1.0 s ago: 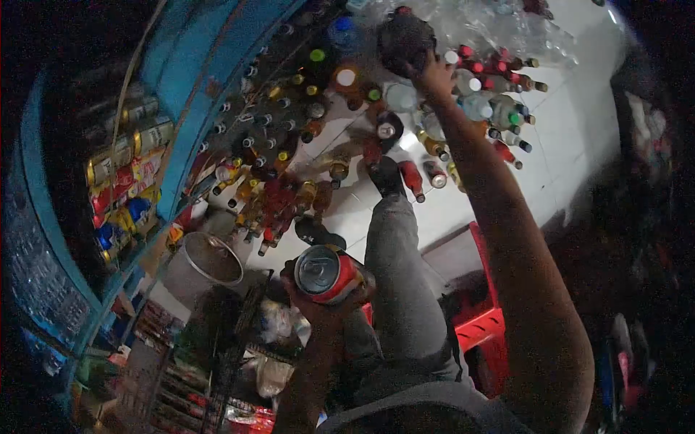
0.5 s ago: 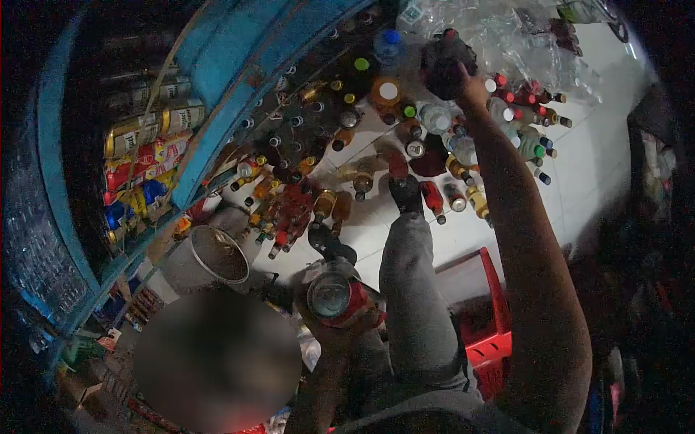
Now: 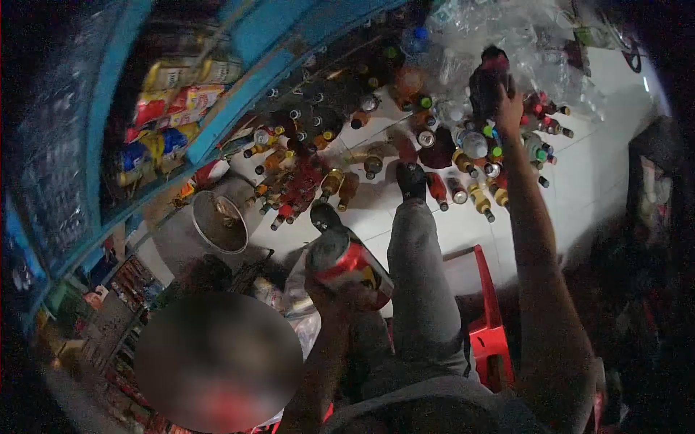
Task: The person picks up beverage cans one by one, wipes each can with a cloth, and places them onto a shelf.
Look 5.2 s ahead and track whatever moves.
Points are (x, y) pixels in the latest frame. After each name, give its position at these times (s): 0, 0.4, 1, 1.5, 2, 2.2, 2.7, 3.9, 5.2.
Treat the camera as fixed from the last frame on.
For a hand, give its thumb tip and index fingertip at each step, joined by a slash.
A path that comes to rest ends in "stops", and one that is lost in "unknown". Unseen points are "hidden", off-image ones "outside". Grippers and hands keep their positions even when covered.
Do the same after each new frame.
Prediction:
red and silver beverage can: (350, 269) (262, 381) hidden hidden hidden hidden hidden hidden hidden
dark cloth with red patches: (490, 85) (206, 408) hidden hidden hidden hidden hidden hidden hidden
left hand: (317, 263)/(323, 245) (201, 375)/(206, 319) unknown
right hand: (500, 83)/(506, 76) (221, 430)/(161, 355) unknown

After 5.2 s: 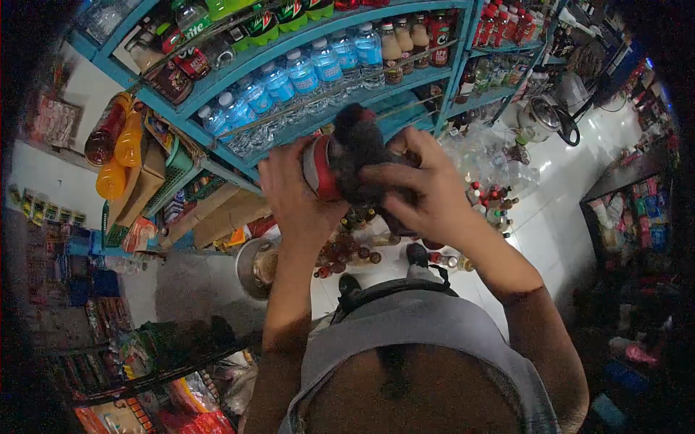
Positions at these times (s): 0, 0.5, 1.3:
red and silver beverage can: (325, 168) (325, 173) (386, 208)
dark cloth with red patches: (364, 157) (371, 154) (329, 146)
left hand: (348, 190)/(309, 137) (345, 195)/(302, 147) (405, 227)/(376, 172)
right hand: (388, 192)/(372, 171) (391, 172)/(374, 155) (372, 146)/(352, 151)

